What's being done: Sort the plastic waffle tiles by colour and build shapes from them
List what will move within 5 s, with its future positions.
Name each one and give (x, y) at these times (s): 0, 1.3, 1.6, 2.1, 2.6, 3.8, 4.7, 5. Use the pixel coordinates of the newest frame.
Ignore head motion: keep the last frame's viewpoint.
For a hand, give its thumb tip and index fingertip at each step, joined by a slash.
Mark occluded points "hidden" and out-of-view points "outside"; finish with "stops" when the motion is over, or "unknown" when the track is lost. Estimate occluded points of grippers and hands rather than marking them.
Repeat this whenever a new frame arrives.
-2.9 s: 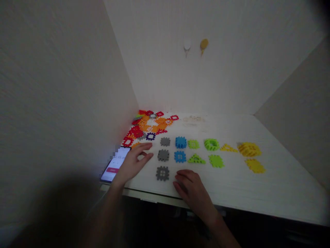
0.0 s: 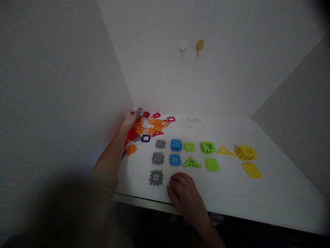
solid grey square waffle tile: (140, 112) (166, 158) (175, 161) (175, 163) (159, 157) (156, 158) stops
white waffle tile: (136, 110) (157, 155) (140, 133) (141, 135) stops
left hand: (140, 110)/(141, 112) (154, 153)/(161, 151) (143, 135)/(140, 135) (138, 138)/(142, 134) (156, 165)/(157, 151) (152, 164)/(155, 154) stops
right hand: (172, 188)/(169, 186) (166, 171)/(169, 148) (174, 171)/(177, 152) (174, 171)/(174, 156) (161, 165)/(159, 152) (161, 165)/(158, 157) stops

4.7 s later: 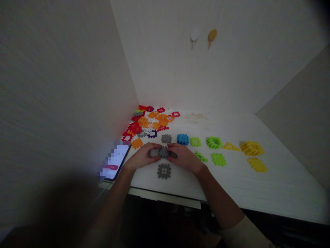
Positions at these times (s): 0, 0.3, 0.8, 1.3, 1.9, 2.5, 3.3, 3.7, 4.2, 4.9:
left hand: (159, 158)/(162, 148) (158, 158)/(162, 148) (159, 158)/(160, 142) (159, 158)/(161, 142) (159, 158)/(160, 142) (158, 160)/(159, 141) (154, 150)/(156, 149) (154, 150)/(156, 149) (155, 146)/(155, 143) (147, 112)/(142, 113)
right hand: (168, 158)/(165, 151) (168, 158)/(165, 151) (169, 158)/(165, 151) (169, 157)/(165, 151) (169, 158)/(165, 151) (170, 158)/(167, 149) (196, 179)/(194, 172) (196, 178)/(195, 173) (197, 178)/(195, 172) (198, 176)/(195, 170)

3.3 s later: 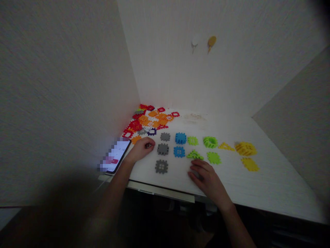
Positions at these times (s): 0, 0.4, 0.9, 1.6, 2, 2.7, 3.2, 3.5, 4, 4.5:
grey window waffle tile: (139, 113) (139, 113) (139, 113) hidden hidden (154, 118) (163, 162) (161, 166) stops
left hand: (152, 147)/(155, 146) (153, 147)/(155, 146) (153, 143)/(154, 140) (147, 111)/(143, 111) unknown
right hand: (191, 174)/(190, 168) (192, 174)/(190, 169) (192, 173)/(190, 168) (193, 171)/(191, 167) (193, 172)/(191, 167) (193, 171)/(191, 165) (169, 172)/(167, 161) (167, 174)/(166, 167) stops

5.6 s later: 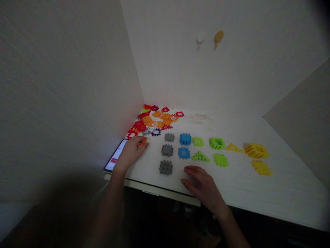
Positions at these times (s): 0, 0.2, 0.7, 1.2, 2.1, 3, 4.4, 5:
grey window waffle tile: (146, 132) (147, 133) (148, 133) (149, 130) (165, 162) (166, 167) stops
left hand: (147, 145)/(147, 140) (148, 134)/(147, 134) (149, 137)/(148, 136) (148, 135)/(148, 131) (168, 166)/(164, 157) (161, 176)/(165, 162) (159, 169)/(163, 161) (158, 168)/(162, 160)
right hand: (185, 182)/(184, 172) (185, 183)/(184, 173) (185, 181)/(184, 173) (185, 181)/(183, 173) (175, 170)/(172, 159) (172, 177)/(170, 165) (171, 174)/(170, 168) (171, 174)/(170, 167)

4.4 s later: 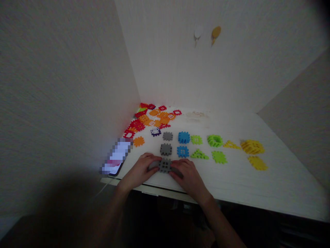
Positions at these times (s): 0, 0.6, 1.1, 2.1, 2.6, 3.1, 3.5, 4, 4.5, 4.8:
grey window waffle tile: hidden hidden hidden hidden hidden hidden hidden hidden (152, 115) (174, 149)
left hand: (158, 169)/(163, 160) (157, 168)/(161, 160) (158, 168)/(161, 159) (154, 158)/(154, 152) (139, 119)/(139, 120) (147, 116)/(143, 118) (144, 117)/(140, 118) unknown
right hand: (171, 174)/(170, 167) (171, 174)/(170, 166) (171, 174)/(170, 165) (217, 182)/(215, 176) (216, 182)/(216, 176) (217, 181)/(216, 174) (217, 180)/(217, 174) (217, 180)/(216, 173) (217, 178)/(216, 170) (195, 168)/(191, 157)

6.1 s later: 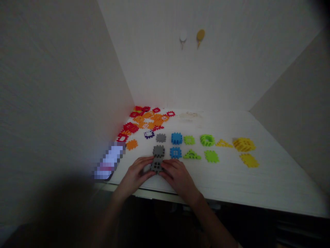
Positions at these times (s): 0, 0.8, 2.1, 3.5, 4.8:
grey window waffle tile: (157, 165) (158, 166) hidden (172, 164) hidden
yellow triangular waffle tile: (223, 143) (223, 143) (230, 143) (240, 131) (240, 131)
stack of green square waffle tiles: (207, 140) (207, 140) (207, 140) (207, 140) (218, 128)
solid green square waffle tile: (212, 156) (212, 156) (212, 156) (212, 156) (219, 142)
left hand: (153, 173)/(156, 162) (154, 175)/(155, 162) (227, 145)/(228, 136) (219, 138)/(223, 127) (218, 135)/(222, 120)
right hand: (161, 174)/(159, 166) (162, 175)/(161, 167) (248, 159)/(255, 151) (239, 163)/(238, 157) (222, 147)/(216, 144)

